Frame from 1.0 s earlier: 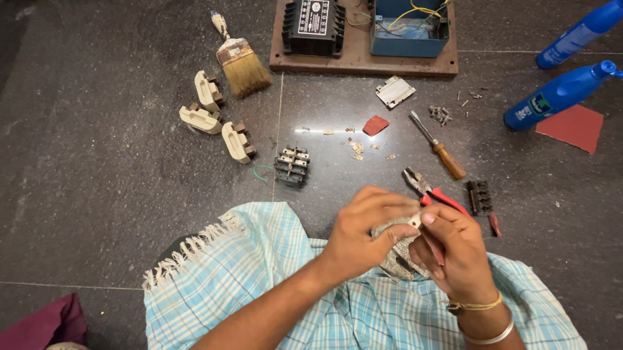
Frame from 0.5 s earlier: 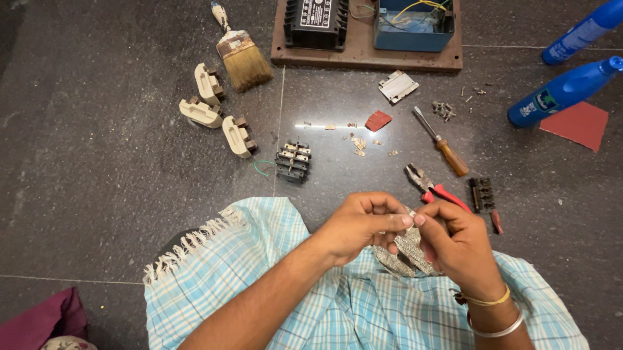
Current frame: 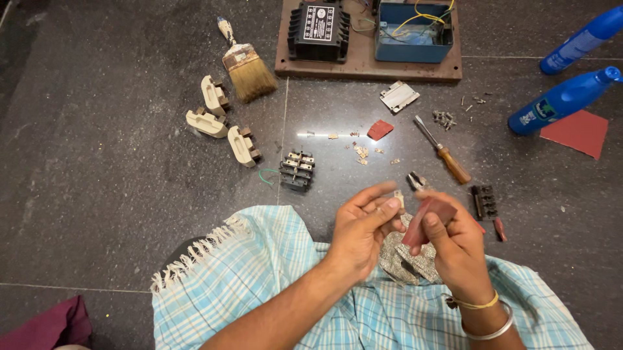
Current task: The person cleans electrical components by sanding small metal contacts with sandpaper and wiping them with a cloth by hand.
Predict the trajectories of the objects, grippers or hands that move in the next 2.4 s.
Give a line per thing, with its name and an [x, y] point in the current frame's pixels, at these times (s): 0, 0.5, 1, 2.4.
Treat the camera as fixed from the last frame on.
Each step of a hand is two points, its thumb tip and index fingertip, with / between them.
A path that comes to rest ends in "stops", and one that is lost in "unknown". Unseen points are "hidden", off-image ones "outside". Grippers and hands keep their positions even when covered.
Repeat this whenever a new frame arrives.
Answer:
small metal contact: [399, 200] [402, 205] [403, 211] [409, 211]
folded red sandpaper piece: [421, 223] [420, 215] [420, 209] [430, 194]
left hand: [391, 204]/[394, 188] [397, 208]/[397, 197] [398, 213]/[400, 210] [407, 217]/[405, 218]
right hand: [430, 216]/[418, 198] [414, 211]/[413, 210] [411, 208]/[409, 212] [426, 195]/[442, 190]

